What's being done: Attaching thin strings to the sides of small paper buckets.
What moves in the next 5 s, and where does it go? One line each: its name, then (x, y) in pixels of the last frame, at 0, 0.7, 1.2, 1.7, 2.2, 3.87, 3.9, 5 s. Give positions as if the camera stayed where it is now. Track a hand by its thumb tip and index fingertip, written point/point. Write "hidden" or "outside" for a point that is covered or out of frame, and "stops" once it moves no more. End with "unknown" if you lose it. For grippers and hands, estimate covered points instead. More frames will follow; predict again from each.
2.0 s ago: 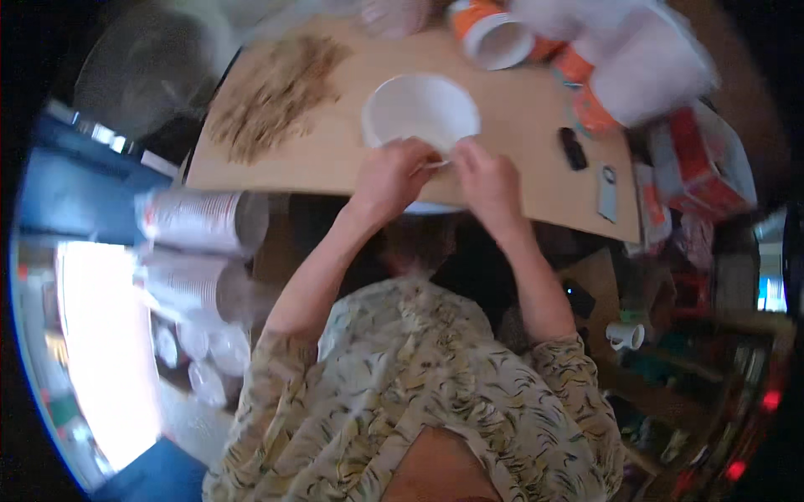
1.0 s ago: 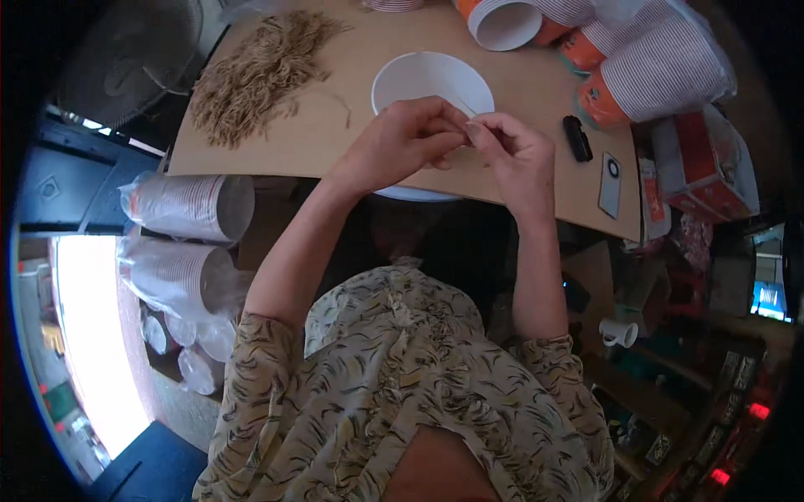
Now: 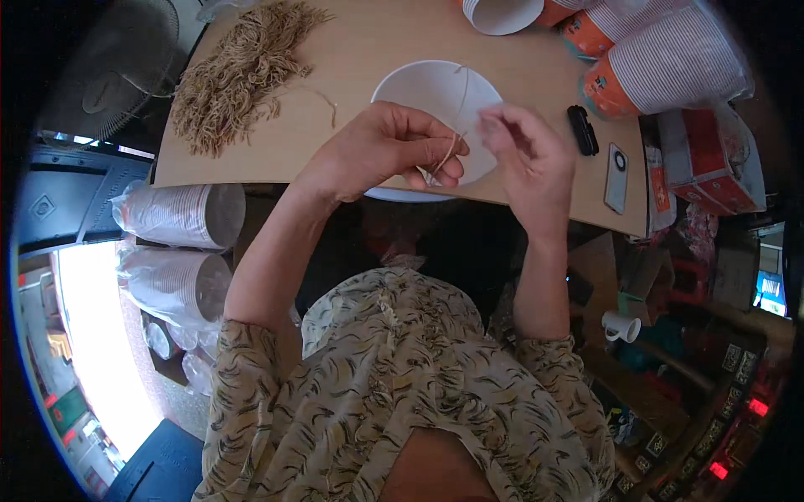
thin tan string: (454, 138) (469, 140) (465, 124) (463, 123) (454, 131) (458, 149) (458, 148) (470, 146)
left hand: (452, 146)/(460, 153) (455, 162)/(468, 167) (447, 164)/(453, 164) (438, 158)/(444, 151) (438, 151)/(440, 134) (433, 161)/(440, 155) (433, 160)/(440, 155) (458, 176)/(460, 165)
right hand: (484, 128)/(482, 113) (501, 163)/(502, 155) (477, 135)/(472, 130) (466, 128)/(462, 127) (455, 132)/(452, 136) (455, 180)/(461, 165) (455, 178)/(461, 164) (480, 170)/(476, 163)

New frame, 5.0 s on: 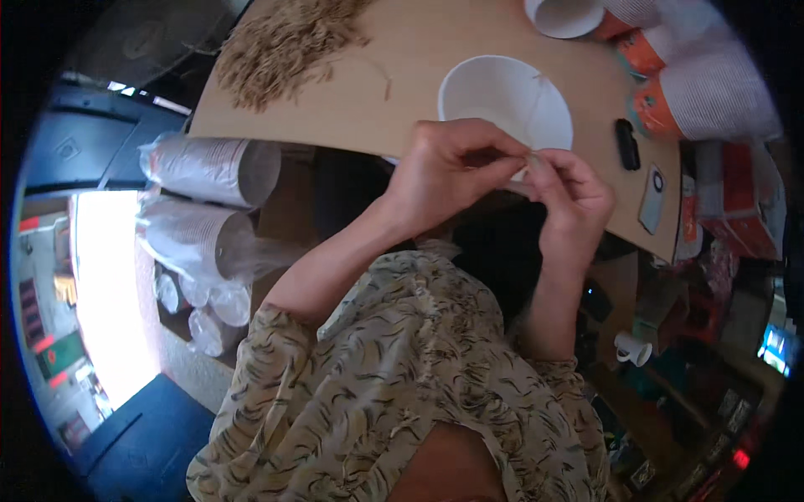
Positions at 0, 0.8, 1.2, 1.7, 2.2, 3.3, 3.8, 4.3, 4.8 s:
orange Halloween paper bucket: (505, 109) (505, 109) (505, 109) (505, 109) (505, 109) (518, 112) (522, 133) (522, 70) outside
thin tan string: (529, 136) (523, 134) (544, 128) (531, 149) (525, 148) (540, 148) (575, 132) (426, 89) (411, 10)
left hand: (513, 162)/(517, 153) (500, 156)/(503, 145) (497, 161)/(498, 150) (502, 161)/(502, 151) (503, 163)/(505, 148) (516, 160)/(519, 151) (472, 182)/(476, 173) (430, 95)/(439, 101) (417, 21)/(424, 14)
right hand: (535, 160)/(532, 154) (528, 150)/(524, 139) (519, 158)/(513, 145) (535, 149)/(529, 147) (526, 153)/(523, 155) (539, 155)/(539, 150) (610, 123)/(600, 121) (665, 70)/(670, 26) outside

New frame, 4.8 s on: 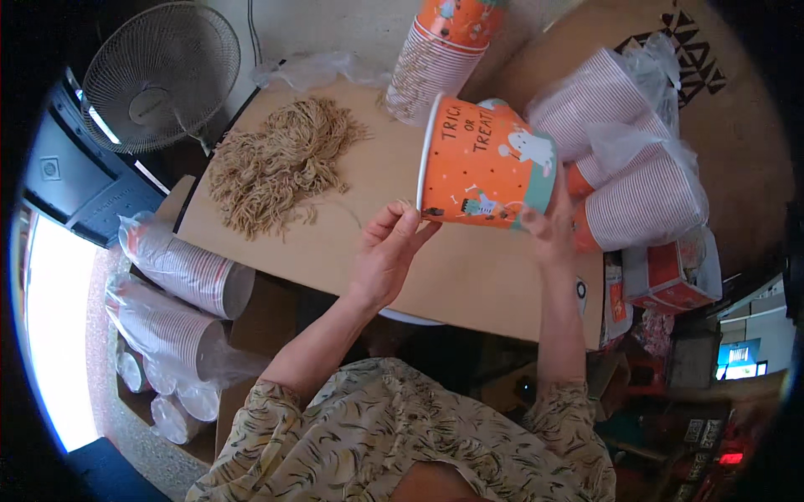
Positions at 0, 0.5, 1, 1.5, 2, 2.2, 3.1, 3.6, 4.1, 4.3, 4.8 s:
orange Halloween paper bucket: (485, 163) outside outside (454, 36) (454, 36) (454, 36) (454, 36) hidden hidden hidden hidden
short stack of orange paper buckets: (495, 104) (495, 104) (495, 104) (495, 104) (511, 132) (526, 131) (532, 158) (513, 152) (523, 188) stops
orange Halloween paper bucket: hidden hidden hidden hidden hidden (512, 160) (501, 178) (523, 194) (459, 240) (452, 240) (452, 243)
left hand: (407, 215)/(412, 208) (388, 213)/(384, 197) (408, 253)/(410, 250) (409, 254)/(411, 249) (445, 198)/(448, 193) (487, 156)/(493, 146) (487, 182)/(499, 159) (485, 180)/(497, 158) (356, 215)/(356, 207) (341, 226)/(337, 223) (330, 189)/(318, 201)
right hand: (523, 211)/(548, 139) outside outside outside (516, 140)/(512, 155) (514, 144)/(504, 148) (499, 169)/(492, 177) (525, 207)/(520, 208) (450, 280)/(451, 271) (434, 285)/(435, 270) (418, 335)/(420, 329)

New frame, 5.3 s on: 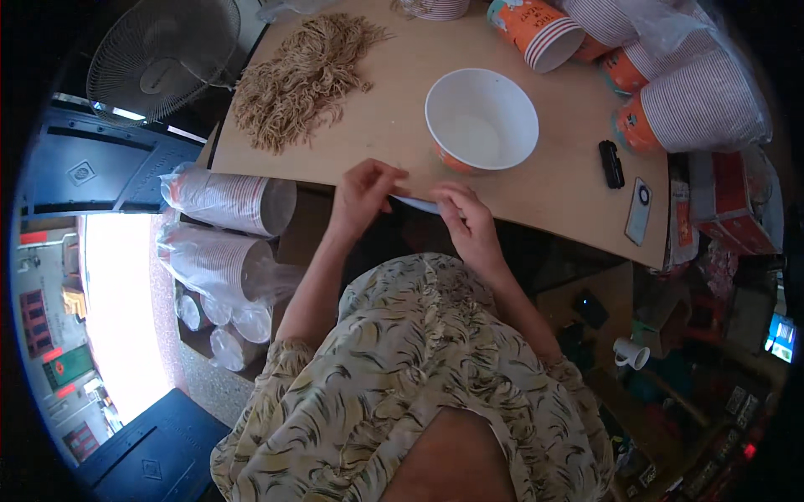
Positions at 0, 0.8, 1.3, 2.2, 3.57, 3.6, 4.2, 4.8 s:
orange Halloween paper bucket: (481, 120) (481, 120) (481, 120) (481, 120) (471, 122) (469, 121) (474, 144) (464, 156)
thin tan string: (416, 191) (454, 219) (464, 212) (478, 233) (515, 186) (515, 185) (500, 151) (505, 154)
left hand: (392, 171)/(397, 175) (424, 173)/(437, 177) (456, 211)/(464, 210) (471, 248)/(472, 241) (443, 144)/(454, 130) (443, 142)/(451, 127) (433, 127)/(445, 116) (420, 128)/(439, 120)
right hand: (441, 201)/(437, 192) (467, 247)/(462, 248) (475, 224)/(480, 210) (486, 216)/(476, 214) (520, 204)/(518, 200) (520, 201)/(519, 197) (503, 164)/(508, 159) (507, 158)/(510, 153)

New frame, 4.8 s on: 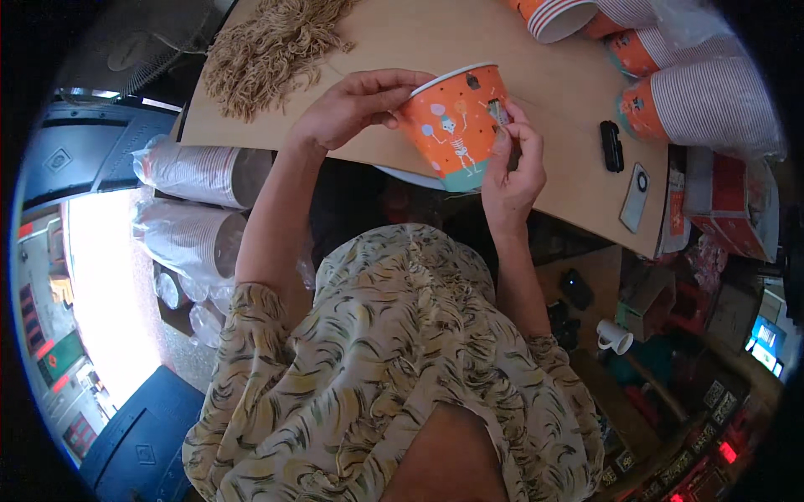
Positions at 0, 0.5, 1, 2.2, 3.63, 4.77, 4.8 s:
orange Halloween paper bucket: (455, 125) (452, 129) (452, 131) (449, 134) (441, 99) stops
thin tan string: (502, 127) (482, 129) (477, 132) (472, 142) (458, 132) (467, 139) (467, 139)
left hand: (406, 92)/(429, 84) (407, 99)/(429, 93) (415, 104)/(427, 102) (422, 117)/(424, 113) (440, 127)/(434, 117) (447, 131)/(432, 125) (447, 132)/(431, 126)
right hand: (504, 131)/(508, 126) (483, 140)/(491, 138) (473, 146)/(483, 139) (471, 152)/(480, 148) (465, 150)/(465, 145) (476, 148)/(473, 146) (476, 149)/(472, 147)

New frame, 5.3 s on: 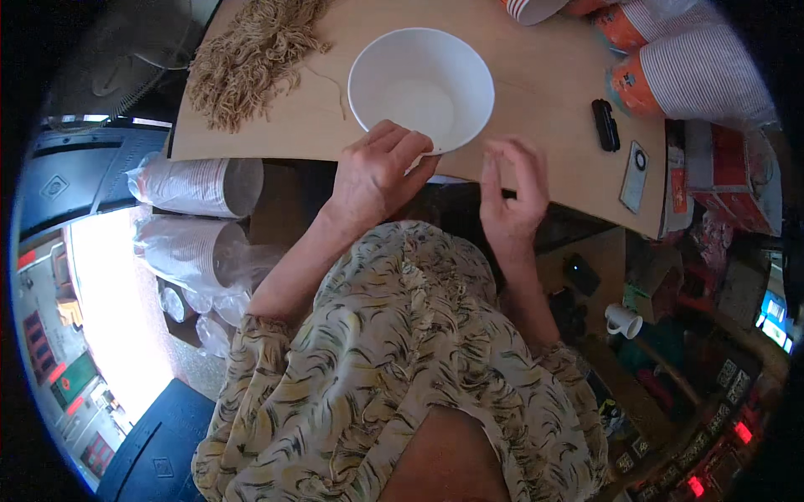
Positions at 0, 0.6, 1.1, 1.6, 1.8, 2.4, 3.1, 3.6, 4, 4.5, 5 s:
orange Halloween paper bucket: (421, 92) (433, 95) (430, 88) (430, 88) (433, 90) (431, 88) (410, 76) (429, 70) (403, 64) (419, 73) (419, 73)
thin tan string: hidden hidden hidden hidden hidden hidden (437, 114) (447, 111) (431, 118) (495, 100) (507, 105)
left hand: (427, 157)/(423, 148) (423, 173)/(425, 161) (422, 162)/(418, 157) (423, 161)/(423, 153) (426, 163)/(424, 153) (427, 159)/(422, 150) (425, 142)/(416, 121) (435, 131)/(434, 123) (427, 102)/(427, 96) (481, 89)/(492, 98) (491, 112)/(496, 113)
right hand: (489, 157)/(495, 143) (451, 156)/(450, 151) (447, 147)/(454, 138) (447, 150)/(450, 143) (447, 153)/(450, 144) (440, 152)/(448, 145) (449, 92)/(457, 92) (455, 137)/(468, 135) (445, 135)/(442, 128) (510, 102)/(509, 84) (517, 110)/(519, 67)

